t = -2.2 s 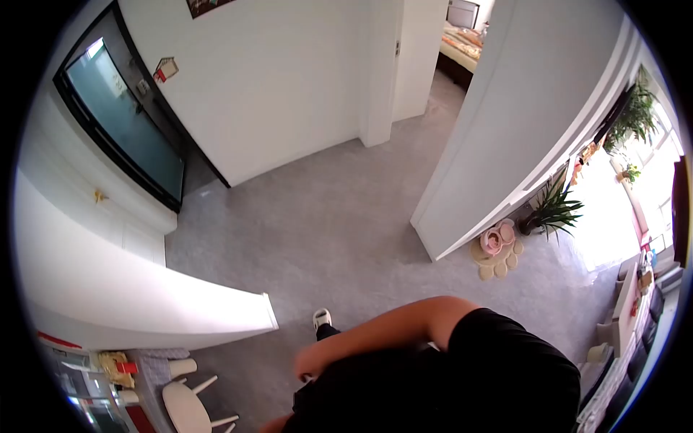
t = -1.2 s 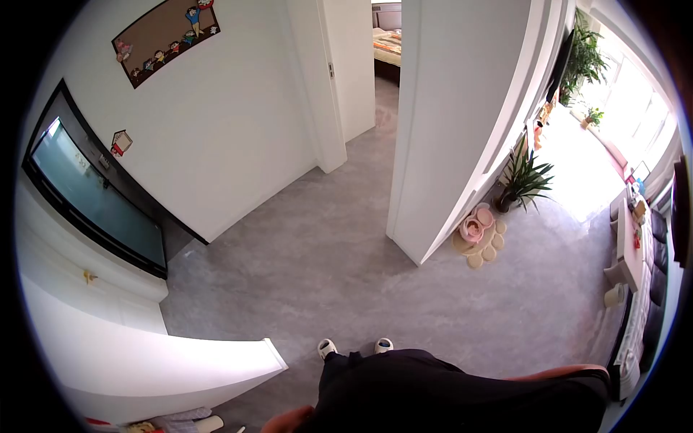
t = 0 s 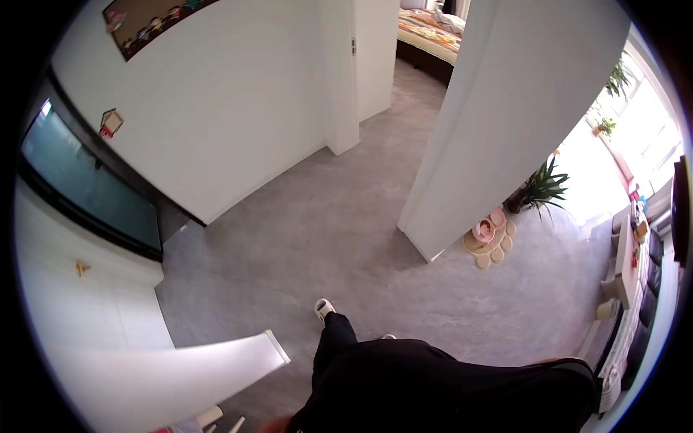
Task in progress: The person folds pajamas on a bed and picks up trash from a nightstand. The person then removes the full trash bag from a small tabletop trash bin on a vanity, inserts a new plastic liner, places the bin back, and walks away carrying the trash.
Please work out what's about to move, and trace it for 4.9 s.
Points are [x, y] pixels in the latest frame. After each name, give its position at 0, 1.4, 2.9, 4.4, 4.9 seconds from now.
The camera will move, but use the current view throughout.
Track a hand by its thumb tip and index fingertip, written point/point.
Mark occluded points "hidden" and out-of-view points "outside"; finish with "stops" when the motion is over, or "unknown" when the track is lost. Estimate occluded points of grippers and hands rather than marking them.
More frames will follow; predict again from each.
left hand: [298, 409]/[299, 406] [311, 128]/[311, 133] [420, 33]/[419, 35] [412, 10]/[412, 11] [408, 9]/[408, 10]
right hand: [466, 371]/[467, 373] [412, 130]/[411, 135] [468, 93]/[468, 96] [422, 31]/[425, 34] [422, 37]/[423, 38]

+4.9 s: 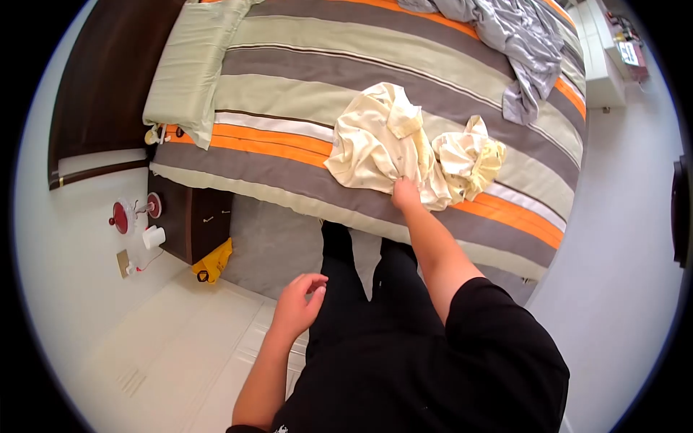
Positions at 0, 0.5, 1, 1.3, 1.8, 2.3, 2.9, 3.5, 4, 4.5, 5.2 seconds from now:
yellow patterned pajama shirt: [381, 143] [282, 234] [209, 341] [127, 335] [81, 306] [109, 338] [106, 302] [141, 273] [94, 279] outside [141, 383]
left hand: [323, 287]/[323, 277] [277, 224]/[273, 192] [135, 312]/[140, 288] unknown
right hand: [393, 191]/[397, 183] [317, 195]/[304, 172] [330, 366]/[308, 313] [212, 313]/[232, 289] unknown

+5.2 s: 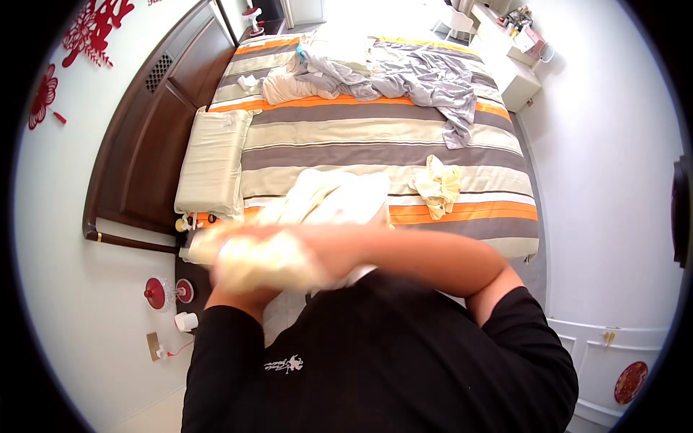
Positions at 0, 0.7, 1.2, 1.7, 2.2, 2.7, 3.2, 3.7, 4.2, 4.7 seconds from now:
yellow patterned pajama shirt: [309, 222] [355, 197] [301, 195] [336, 200] [312, 167] [442, 135] [418, 172] [448, 159] [498, 138] [424, 120]
left hand: [376, 198]/[390, 174] [347, 216]/[347, 174] [304, 190]/[309, 164] [314, 206]/[331, 182] [223, 62]/[253, 51] [408, 158]/[403, 139] [411, 108]/[412, 113] [315, 119]/[316, 125] [428, 171]/[416, 166] [376, 23]/[353, 34]
right hand: [257, 279]/[242, 282] [414, 150]/[404, 146] [391, 175]/[394, 152] [407, 169]/[400, 154] [378, 172]/[373, 167] [472, 134]/[458, 89] [448, 167]/[433, 160] [531, 95]/[523, 85] [549, 44]/[531, 26] [536, 115]/[527, 102]

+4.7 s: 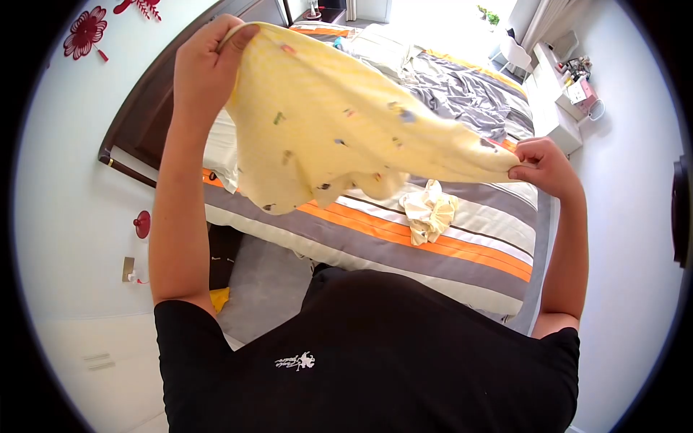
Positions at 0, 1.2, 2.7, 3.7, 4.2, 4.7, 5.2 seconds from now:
yellow patterned pajama shirt: [330, 124] [379, 157] [357, 227] [344, 211] [342, 204] [344, 214] [344, 214]
left hand: [264, 27]/[255, 38] [439, 70]/[425, 46] [252, 201]/[252, 206] [331, 159]/[333, 154] [330, 138]/[324, 135] [282, 189]/[278, 188] [282, 214]/[274, 213]
right hand: [522, 154]/[518, 137] [423, 127]/[425, 105] [444, 179]/[452, 173] [371, 163]/[376, 155] [367, 142]/[372, 138] [407, 197]/[419, 196] [393, 221]/[400, 215]

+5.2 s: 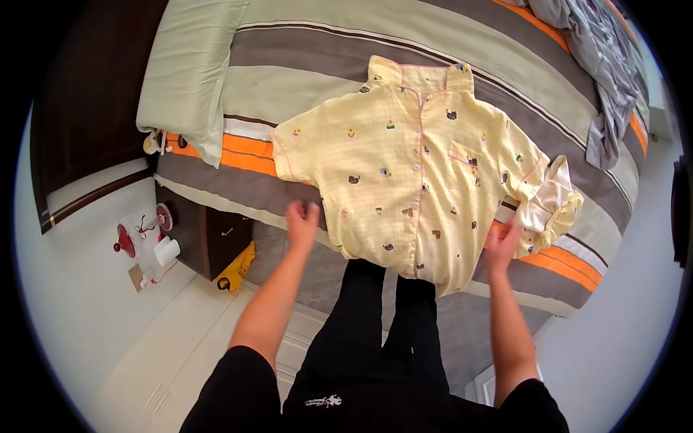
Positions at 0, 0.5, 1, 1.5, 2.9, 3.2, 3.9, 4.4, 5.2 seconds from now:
yellow patterned pajama shirt: [412, 175] [412, 175] [412, 175] [410, 178] [408, 190] [423, 174] [418, 158] [421, 157] [426, 157]
left hand: [308, 198]/[295, 194] [256, 84]/[243, 76] [256, 88]/[255, 89] [275, 260]/[267, 249] [327, 277]/[329, 278] [310, 180]/[313, 176] [321, 123]/[308, 117] [276, 133]/[269, 133] [364, 164]/[367, 138]
right hand: [497, 225]/[509, 215] [472, 268]/[483, 259] [492, 249]/[500, 241] [469, 261]/[480, 257] [473, 304]/[477, 295] [535, 210]/[531, 201] [511, 145]/[526, 135] [537, 171]/[541, 172] [484, 178]/[490, 152]

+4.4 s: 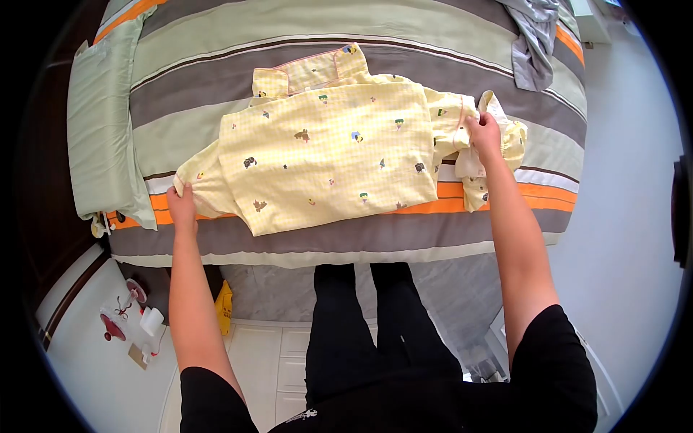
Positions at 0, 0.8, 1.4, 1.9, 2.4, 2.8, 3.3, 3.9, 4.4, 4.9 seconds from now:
yellow patterned pajama shirt: [330, 149] [330, 149] [331, 147] [330, 150] [332, 152] [292, 160] [281, 163] [271, 158] [208, 94] [293, 166]
left hand: [191, 179]/[187, 181] [272, 180]/[267, 154] [271, 210]/[265, 211] [259, 228]/[258, 224] [251, 211]/[236, 203] [318, 180]/[329, 165] [256, 201]/[259, 195] [229, 170]/[239, 165] [148, 137]/[166, 113] [273, 225]/[267, 222]
right hand: [463, 118]/[469, 117] [400, 148]/[400, 117] [434, 138]/[448, 128] [424, 180]/[427, 170] [431, 152]/[427, 144] [332, 176]/[330, 129] [319, 187]/[322, 160] [303, 164]/[305, 157] [290, 74]/[292, 65] [353, 215]/[364, 196]

